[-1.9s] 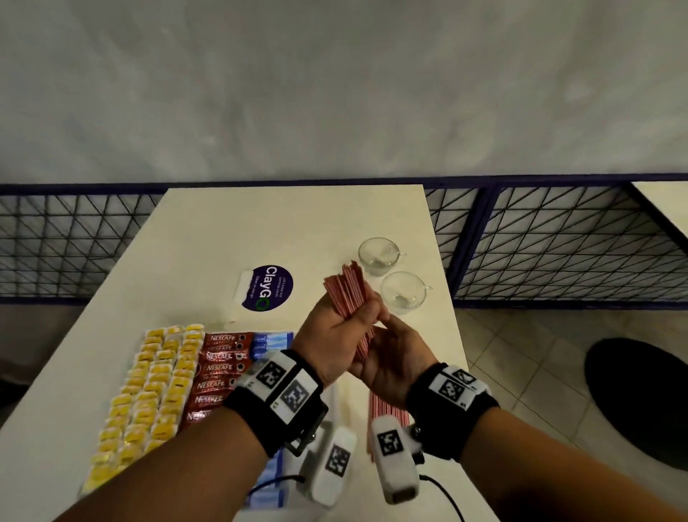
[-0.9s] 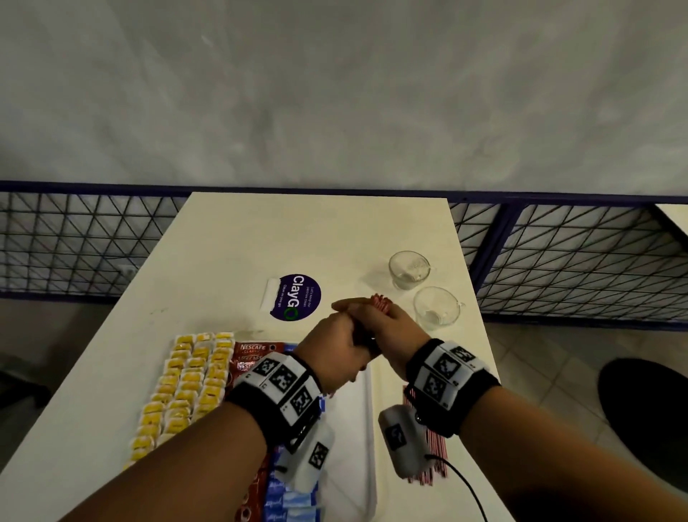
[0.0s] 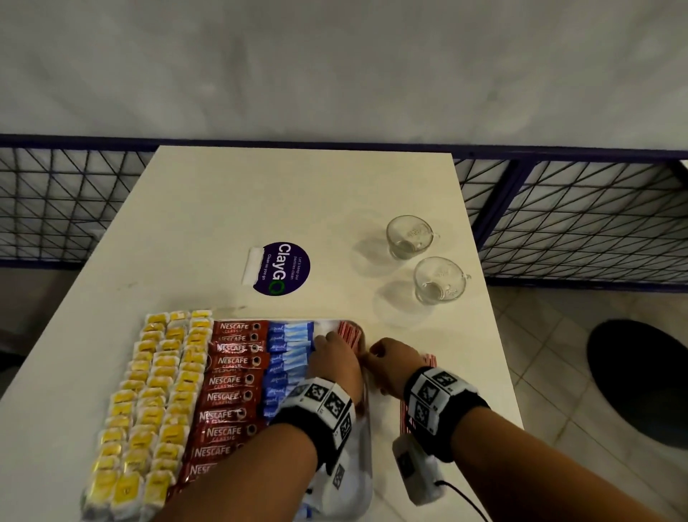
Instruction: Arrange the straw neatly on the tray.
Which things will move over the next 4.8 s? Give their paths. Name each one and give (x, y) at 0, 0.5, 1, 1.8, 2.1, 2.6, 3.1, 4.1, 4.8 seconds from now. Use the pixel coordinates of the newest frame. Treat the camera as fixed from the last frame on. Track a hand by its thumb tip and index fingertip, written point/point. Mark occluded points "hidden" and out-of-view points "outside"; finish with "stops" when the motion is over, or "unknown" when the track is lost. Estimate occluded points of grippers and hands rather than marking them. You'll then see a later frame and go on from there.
bundle of red straws: (350, 343) (339, 345) (337, 343) (339, 366) stops
bundle of red straws: (415, 396) (415, 396) (415, 396) (418, 374) (419, 377) (430, 386) (426, 375) (376, 364) (342, 426)
left hand: (343, 351)/(333, 337) (351, 389)/(347, 354) (355, 377)/(352, 355) (419, 389)/(411, 389) (419, 393)/(409, 388) (422, 396)/(413, 393) (426, 389)/(421, 377) (389, 374)/(381, 360) (350, 411)/(356, 405)
right hand: (357, 355)/(366, 369) (363, 358)/(365, 349) (370, 354)/(371, 341) (458, 378)/(459, 399) (457, 396)/(463, 412) (461, 409)/(465, 415) (504, 438)/(496, 438) (386, 286)/(352, 317) (327, 366)/(343, 384)

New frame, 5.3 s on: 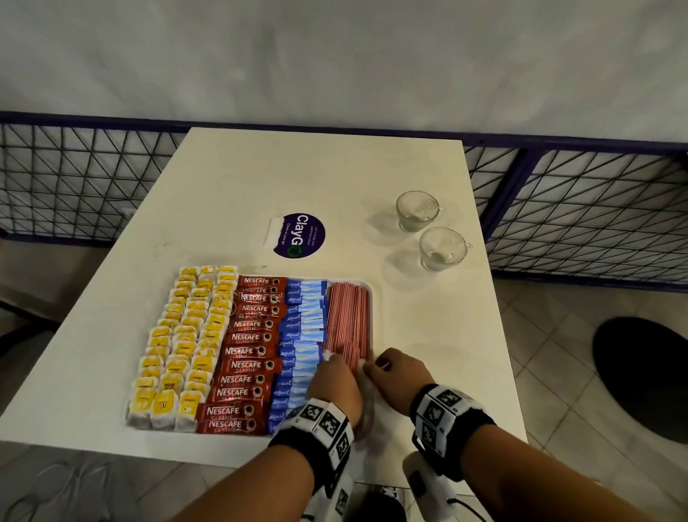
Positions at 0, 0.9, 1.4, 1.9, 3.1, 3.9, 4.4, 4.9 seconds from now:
bundle of red straws: (347, 321) (347, 321) (347, 321) (347, 321) (347, 321) (344, 279) (353, 227) (357, 217)
bundle of red straws: (360, 396) (350, 397) (347, 388) (347, 388) (347, 388) (342, 349) (347, 283) (352, 263)
white tray of sachets: (258, 350) (258, 350) (261, 352) (262, 349) (260, 353) (253, 313) (274, 249) (286, 235)
left hand: (346, 368)/(336, 353) (336, 365)/(334, 356) (165, 311)/(160, 301) (267, 366)/(273, 350) (147, 339)/(149, 346) (151, 302)/(156, 307) (181, 240)/(184, 251) (201, 228)/(202, 236)
right hand: (365, 359)/(376, 365) (360, 365)/(354, 348) (370, 351)/(374, 352) (354, 384)/(374, 357) (374, 363)/(375, 361) (370, 322)/(372, 328) (376, 260)/(379, 263) (379, 247)/(380, 248)

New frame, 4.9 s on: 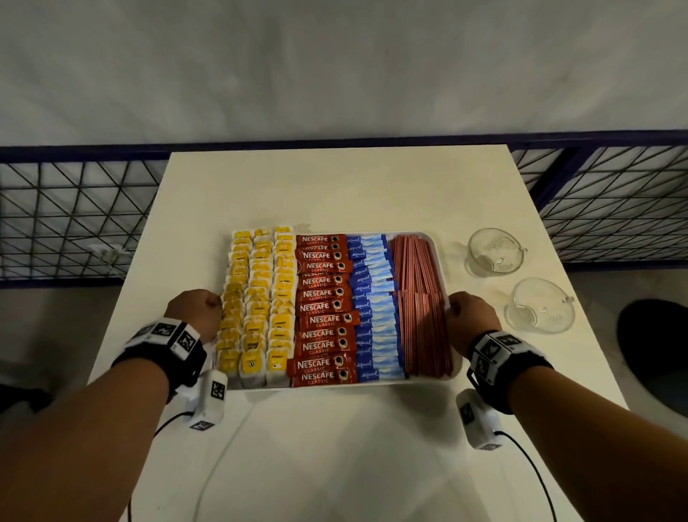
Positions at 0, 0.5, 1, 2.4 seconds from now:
bundle of red straws: (415, 266) (415, 266) (433, 277) (433, 277)
clear glass cup: (495, 253) (495, 253) (495, 253) (472, 263)
clear glass cup: (540, 306) (540, 306) hidden (481, 316)
left hand: (218, 305)/(219, 312) (222, 304)/(220, 303) (349, 219)/(338, 209) (468, 267)/(480, 235)
right hand: (454, 308)/(450, 304) (452, 306)/(449, 302) (489, 250)/(508, 229) (473, 349)/(496, 295)

